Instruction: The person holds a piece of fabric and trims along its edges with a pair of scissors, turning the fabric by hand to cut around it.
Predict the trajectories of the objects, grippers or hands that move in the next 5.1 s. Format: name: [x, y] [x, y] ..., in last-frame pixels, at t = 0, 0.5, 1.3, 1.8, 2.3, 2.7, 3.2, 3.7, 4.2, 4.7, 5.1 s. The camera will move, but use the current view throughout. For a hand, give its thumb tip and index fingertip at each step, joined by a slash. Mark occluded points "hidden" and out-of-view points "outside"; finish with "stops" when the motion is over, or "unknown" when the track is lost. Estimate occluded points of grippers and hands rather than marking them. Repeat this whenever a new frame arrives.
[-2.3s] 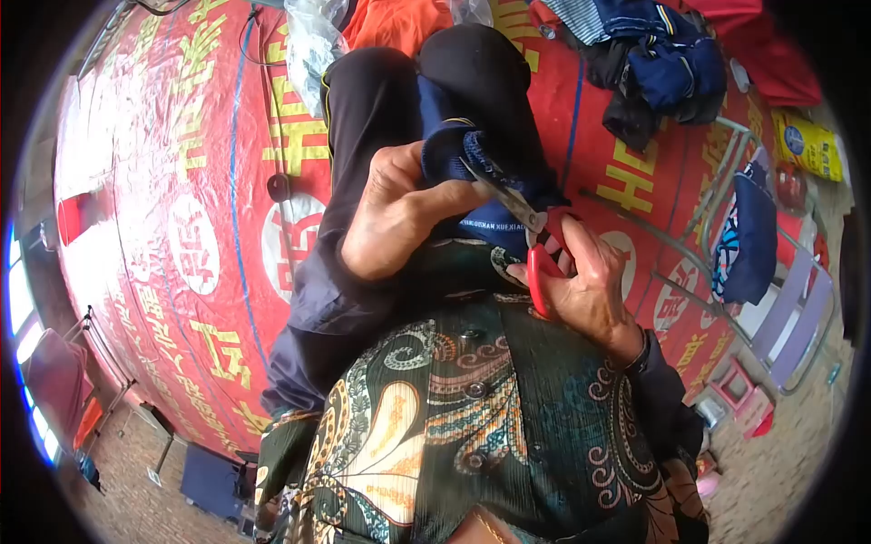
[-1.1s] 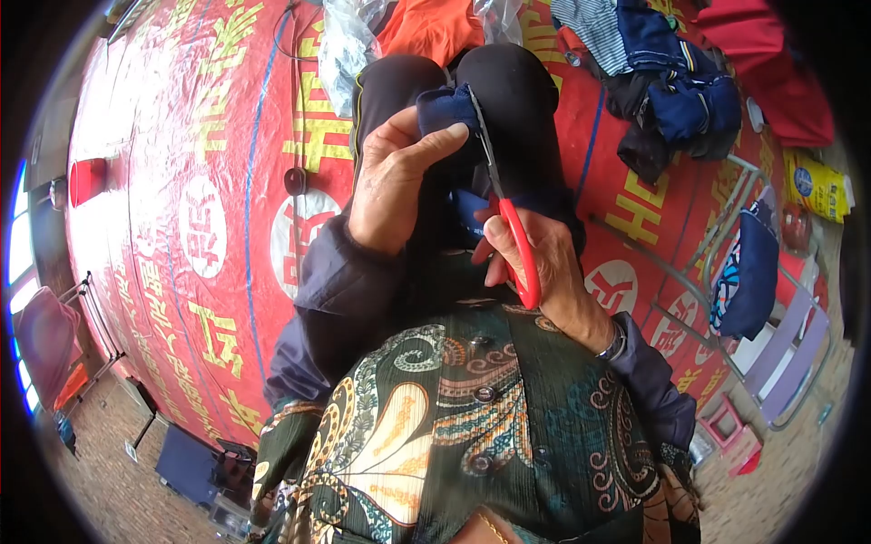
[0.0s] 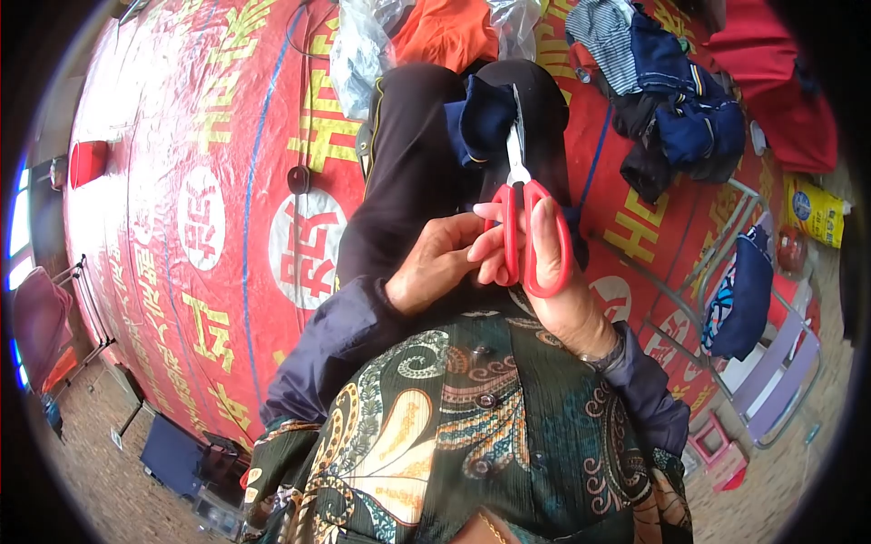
red-handled scissors: [520, 184] [544, 204] [529, 120] [522, 134] [517, 129] [534, 127] [531, 167] [550, 240] [531, 247] [563, 243] [552, 269]
navy garment with ribbed cuff: [482, 125] [472, 129] [459, 146] [464, 160] [469, 158] [450, 170] [450, 171] [453, 163] [455, 172] [458, 169] [474, 175]
left hand: [501, 247]/[515, 245] [478, 232]/[482, 209] [439, 124]/[458, 108] [446, 126]/[474, 117] [474, 158]/[485, 143] [444, 148]/[461, 134] [435, 147]/[457, 133] [435, 126]/[464, 117] [441, 129]/[469, 127] [442, 124]/[472, 127] [472, 139]/[491, 134]
right hand: [554, 194]/[484, 210] [579, 227]/[506, 229] [500, 156]/[517, 124] [495, 172]/[508, 151] [500, 158]/[508, 141] [498, 166]/[515, 138] [516, 201]/[505, 187] [518, 299]/[531, 249] [520, 301]/[511, 263] [589, 303]/[528, 276] [578, 324]/[525, 298]

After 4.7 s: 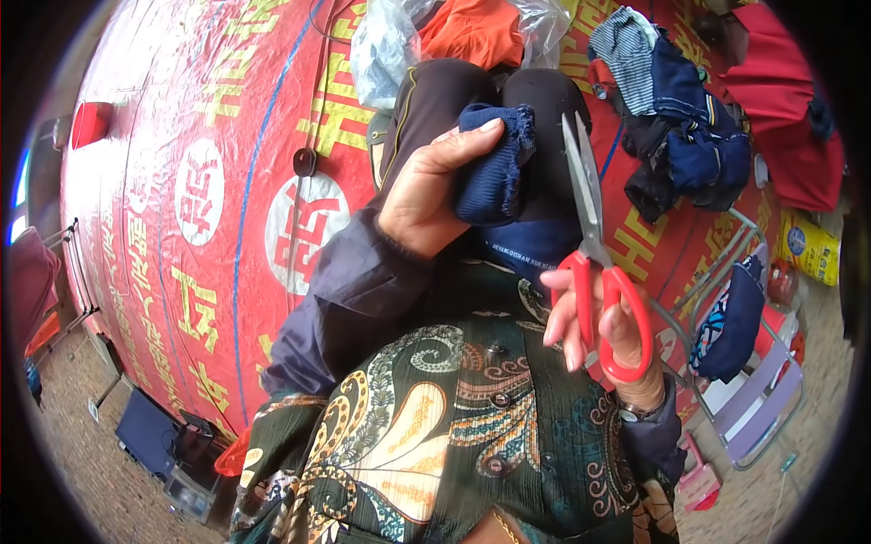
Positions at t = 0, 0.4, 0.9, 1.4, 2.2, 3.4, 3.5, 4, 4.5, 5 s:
red-handled scissors: [593, 253] [581, 277] [601, 296] [599, 294] [593, 286] [585, 285] [585, 285] [584, 298] [566, 322] [558, 326]
navy garment with ribbed cuff: [493, 169] [511, 177] [539, 173] [554, 197] [558, 197] [568, 200] [572, 211] [560, 232] [542, 262] [527, 265]
left hand: [490, 122]/[517, 130] [521, 141]/[538, 139] [559, 184]/[566, 176] [573, 221]/[579, 216] [573, 221]/[584, 221] [579, 213]/[587, 211] [577, 200]/[586, 203] [560, 182]/[563, 194] [505, 253]/[522, 226] [489, 248]/[514, 240]
right hand: [620, 312]/[551, 281] [607, 331]/[547, 303] [609, 341]/[574, 316] [602, 335]/[571, 314] [591, 338]/[566, 307] [568, 319]/[568, 289] [566, 322]/[565, 298] [565, 342]/[585, 309] [575, 356]/[600, 312] [573, 360]/[594, 308]

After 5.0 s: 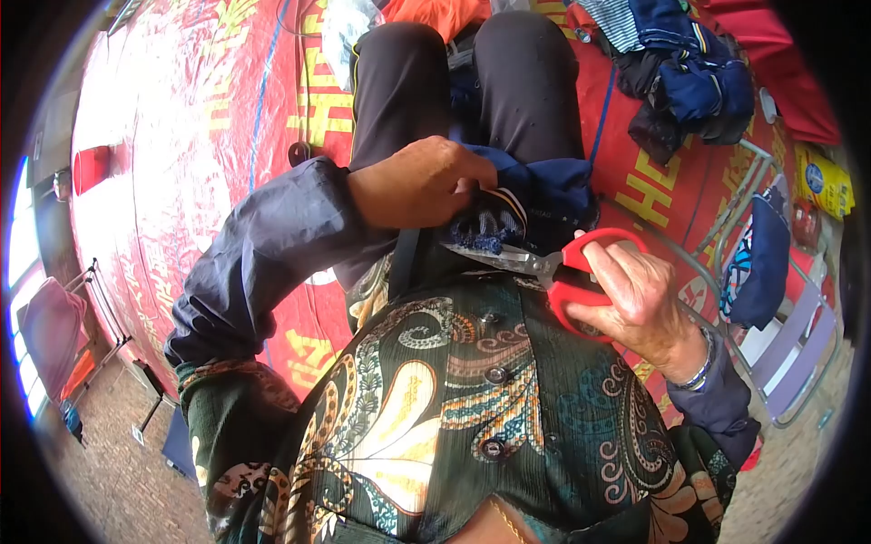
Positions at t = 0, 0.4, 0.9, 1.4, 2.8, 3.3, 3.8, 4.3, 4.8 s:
red-handled scissors: [548, 269] [557, 262] [569, 228] [556, 163] [511, 156] [507, 159] [487, 164] [491, 114] [493, 123]
navy garment with ribbed cuff: [506, 207] [487, 172] [457, 87] [454, 40] [414, 31] [432, 44] [418, 64] [420, 68] [428, 69]
left hand: [461, 195]/[487, 183] [468, 112]/[496, 123] [383, 5]/outside outside [395, 39]/[384, 14] [445, 62]/[460, 42] [443, 86]/[446, 72] [458, 198]/[467, 189] [485, 188]/[501, 182]
right hand: [575, 308]/[585, 243] [573, 303]/[592, 233] [552, 281]/[582, 203] [541, 237]/[535, 180] [501, 204]/[487, 162] [491, 212]/[485, 171] [508, 194]/[462, 199] [508, 129]/[463, 150] [508, 143]/[461, 157]

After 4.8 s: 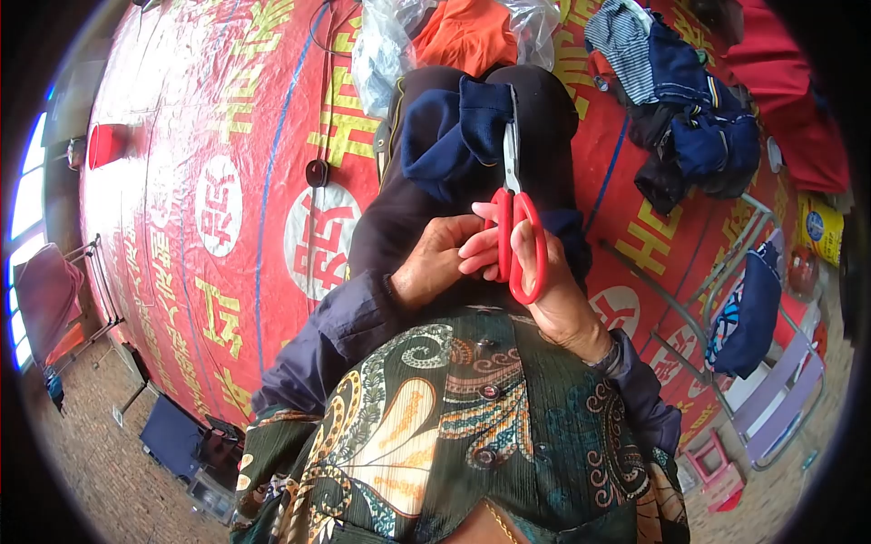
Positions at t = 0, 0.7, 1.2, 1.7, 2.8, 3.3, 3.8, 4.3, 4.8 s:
red-handled scissors: [513, 190] [518, 199] [511, 205] [512, 207] [517, 223] [522, 231] [535, 220] [544, 202] [540, 205]
navy garment with ribbed cuff: [461, 132] [466, 129] [475, 109] [472, 112] [470, 122] [474, 128] [496, 140] [488, 138] [486, 135]
left hand: [497, 243]/[512, 237] [434, 173]/[430, 150] [481, 114]/[488, 105] [478, 120]/[482, 103] [490, 146]/[491, 134] [492, 152]/[492, 137] [450, 125]/[458, 129] [522, 266]/[535, 257] [496, 246]/[508, 234]
right hand: [525, 216]/[479, 214] [541, 221]/[487, 217] [507, 242]/[486, 221] [504, 250]/[486, 225] [506, 260]/[496, 236] [502, 268]/[500, 244] [515, 254]/[508, 233] [551, 232]/[511, 219] [553, 238]/[507, 213]

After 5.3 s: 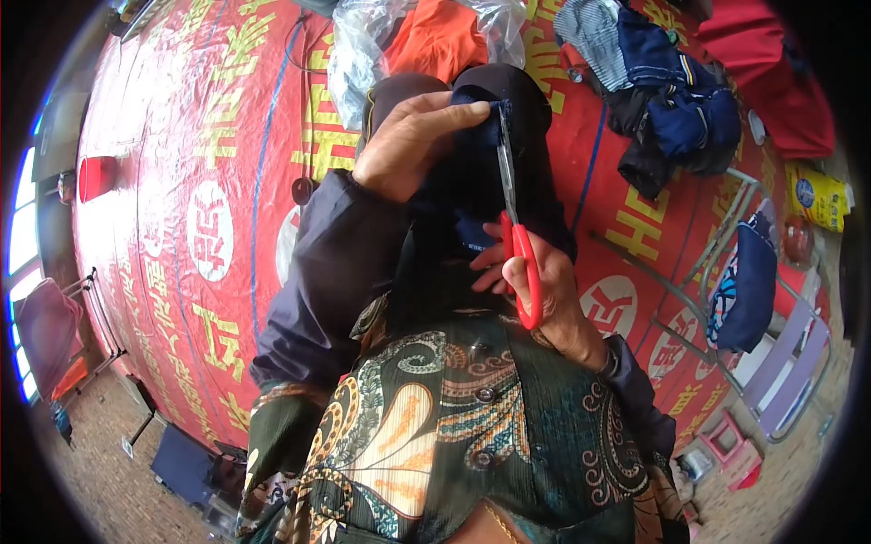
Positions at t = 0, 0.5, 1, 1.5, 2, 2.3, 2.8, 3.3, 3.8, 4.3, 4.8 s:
red-handled scissors: [513, 218] [516, 224] [528, 227] [534, 237] [539, 241] [542, 239] [532, 220] [536, 189] [520, 178] [520, 186] [527, 189]
navy garment with ribbed cuff: [476, 128] [481, 134] [488, 118] [491, 132] [499, 135] [510, 133] [496, 124] [484, 126] [467, 134] [468, 132] [492, 127]
left hand: [480, 110]/[484, 119] [487, 121]/[502, 113] [493, 125]/[504, 115] [498, 151]/[507, 140] [516, 156]/[526, 147] [520, 151]/[531, 139] [507, 135]/[520, 121] [463, 190]/[461, 183] [497, 251]/[511, 258] [495, 236]/[502, 234] [481, 117]/[469, 112]
right hand: [517, 252]/[489, 230] [502, 266]/[497, 231] [506, 264]/[510, 232] [545, 278]/[507, 252] [518, 287]/[518, 245] [521, 287]/[520, 245] [525, 252]/[508, 238] [529, 219]/[503, 212] [528, 197]/[487, 201] [530, 208]/[488, 198] [539, 210]/[491, 207]

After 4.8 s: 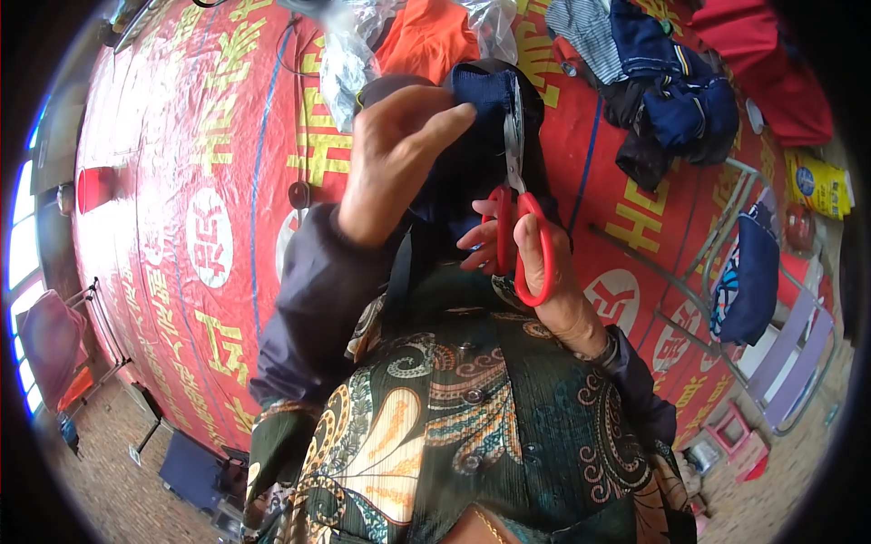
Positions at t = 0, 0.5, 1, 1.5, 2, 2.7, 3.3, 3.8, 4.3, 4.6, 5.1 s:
red-handled scissors: [517, 188] [525, 203] [532, 219] [531, 225] [526, 226] [534, 226] [527, 217] [520, 187] [524, 211] [528, 210] [528, 220]
navy garment with ribbed cuff: [479, 125] [491, 126] [497, 142] [499, 127] [490, 135] [494, 128] [489, 134] [465, 146] [470, 148] [470, 148] [486, 151]
left hand: [465, 115]/[454, 110] [505, 93]/[513, 94] [507, 123]/[517, 119] [514, 146]/[523, 134] [508, 158]/[516, 148] [511, 152]/[519, 142] [498, 156]/[504, 146] [504, 257]/[509, 257] [492, 258]/[503, 236] [492, 263]/[502, 240] [495, 132]/[484, 139]
right hand: [529, 209]/[482, 207] [526, 229]/[493, 218] [532, 252]/[499, 234] [525, 254]/[498, 241] [537, 250]/[495, 248] [525, 255]/[507, 248] [520, 240]/[499, 253] [542, 203]/[487, 214] [548, 240]/[486, 225] [548, 238]/[491, 226] [526, 249]/[500, 234]

